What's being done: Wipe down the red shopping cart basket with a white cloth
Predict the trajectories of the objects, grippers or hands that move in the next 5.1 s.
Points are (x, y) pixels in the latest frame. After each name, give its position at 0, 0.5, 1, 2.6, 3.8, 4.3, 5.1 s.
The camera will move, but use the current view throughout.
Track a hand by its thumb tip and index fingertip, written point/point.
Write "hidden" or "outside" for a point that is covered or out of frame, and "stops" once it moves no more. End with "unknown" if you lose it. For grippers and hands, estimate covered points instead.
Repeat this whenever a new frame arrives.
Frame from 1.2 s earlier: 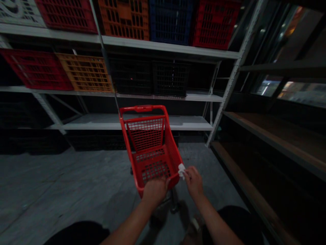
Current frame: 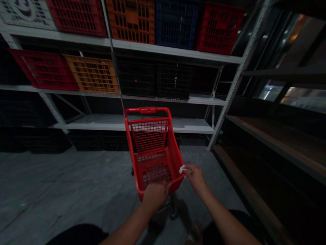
red shopping cart: (153, 153) (153, 153) (150, 156) (151, 154) (144, 157) (146, 159) (144, 161)
white cloth: (182, 169) (176, 161) (171, 153) (156, 171) (152, 159) (184, 141) (201, 140)
left hand: (170, 183)/(165, 188) (165, 184)/(158, 188) (153, 189)/(147, 195) (144, 182)/(141, 185) (151, 160)/(148, 163) (148, 163)/(144, 165) (165, 157)/(161, 157)
right hand: (185, 167)/(182, 168) (178, 159)/(175, 160) (173, 154)/(170, 154) (158, 170)/(153, 168) (157, 160)/(155, 160) (185, 143)/(182, 142) (204, 145)/(200, 138)

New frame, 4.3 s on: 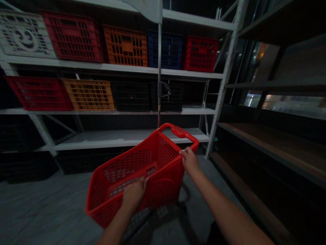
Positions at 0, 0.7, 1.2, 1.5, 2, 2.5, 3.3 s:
white cloth: (181, 152) (197, 149) (195, 157) (193, 160) (187, 143) (189, 145) (193, 165)
left hand: (148, 179)/(143, 181) (164, 171)/(160, 170) (168, 166)/(162, 172) (169, 169)/(161, 173) (170, 172)/(161, 176) (169, 170)/(161, 174) (168, 169)/(160, 173)
right hand: (183, 154)/(180, 154) (200, 154)/(196, 148) (197, 161)/(194, 158) (194, 163)/(191, 160) (189, 147)/(188, 149) (191, 145)/(190, 147) (195, 164)/(193, 163)

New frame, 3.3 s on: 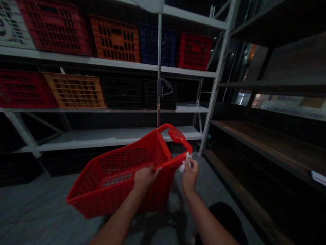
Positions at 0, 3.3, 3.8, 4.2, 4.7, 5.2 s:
red shopping cart: (133, 174) (134, 168) (135, 167) (138, 165) (142, 165) (144, 169)
white cloth: (185, 163) (161, 161) (165, 163) (175, 150) (177, 159) (182, 147)
left hand: (161, 168)/(153, 172) (165, 179)/(157, 180) (160, 181)/(153, 180) (153, 184)/(149, 176) (152, 187)/(150, 178) (141, 189)/(144, 177)
right hand: (187, 162)/(185, 160) (168, 162)/(164, 168) (172, 170)/(164, 167) (177, 161)/(174, 154) (181, 158)/(180, 153) (184, 149)/(181, 148)

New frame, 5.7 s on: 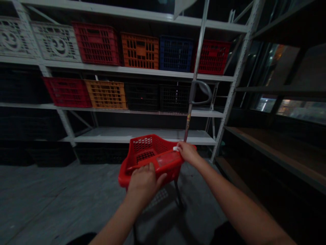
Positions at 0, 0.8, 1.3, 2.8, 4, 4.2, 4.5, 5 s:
red shopping cart: (154, 162) (148, 163) (153, 162) (160, 159) (161, 159) (163, 159) (163, 161) (163, 161)
white cloth: (176, 148) (166, 155) (183, 157) (190, 153) (181, 165) (174, 165) (175, 162) (165, 167)
left hand: (161, 172)/(152, 167) (153, 173)/(142, 171) (148, 172)/(139, 166) (141, 159)/(139, 149) (166, 170)/(160, 172) (162, 170)/(156, 172) (156, 168)/(153, 171) (149, 167)/(148, 171)
right hand: (177, 148)/(176, 149) (168, 153)/(166, 154) (185, 156)/(183, 156) (194, 154)/(190, 154) (186, 164)/(181, 163) (180, 163)/(176, 162) (177, 163)/(173, 162) (169, 171)/(165, 167)

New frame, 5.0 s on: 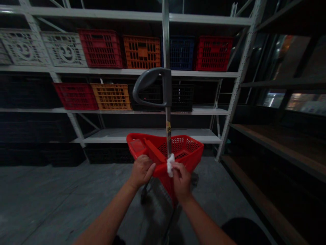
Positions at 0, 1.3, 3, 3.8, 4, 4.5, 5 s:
red shopping cart: (168, 159) (168, 162) (148, 153) (167, 162) (169, 165) (173, 164) (173, 164)
white cloth: (171, 165) (163, 149) hidden (151, 163) (177, 167) (159, 167) (214, 171)
left hand: (155, 165)/(154, 169) (151, 162)/(144, 167) (141, 163)/(135, 169) (141, 159)/(135, 164) (142, 158)/(134, 163) stops
right hand: (174, 169)/(171, 165) (167, 151)/(161, 150) unknown

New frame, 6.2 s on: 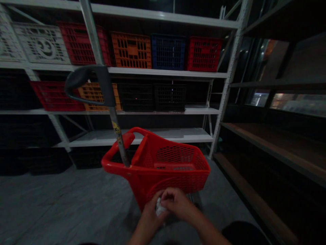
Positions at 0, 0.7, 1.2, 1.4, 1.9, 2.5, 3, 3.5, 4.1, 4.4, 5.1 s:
white cloth: (160, 207) (177, 239) (177, 239) (168, 231) (164, 222) (168, 214) (168, 219) (176, 215) (174, 216) (173, 225) (165, 205)
left hand: (169, 212)/(167, 193) outside/(182, 238) (185, 243)/(180, 238) (167, 211)/(170, 219) (163, 206)/(161, 210) (164, 210)/(162, 210) (164, 210)/(157, 208) (170, 233)/(169, 217) (174, 236)/(179, 230) (167, 223)/(165, 214) (148, 198)/(152, 203)
right hand: (164, 201)/(163, 201) (167, 150)/(168, 152) (168, 152)/(169, 154) (167, 163)/(166, 163) (166, 209)/(166, 201) (178, 194)/(172, 195) (174, 200)/(173, 205) (179, 196)/(178, 200) (175, 200)/(179, 208) (175, 200)/(178, 208) (175, 204)/(164, 190)

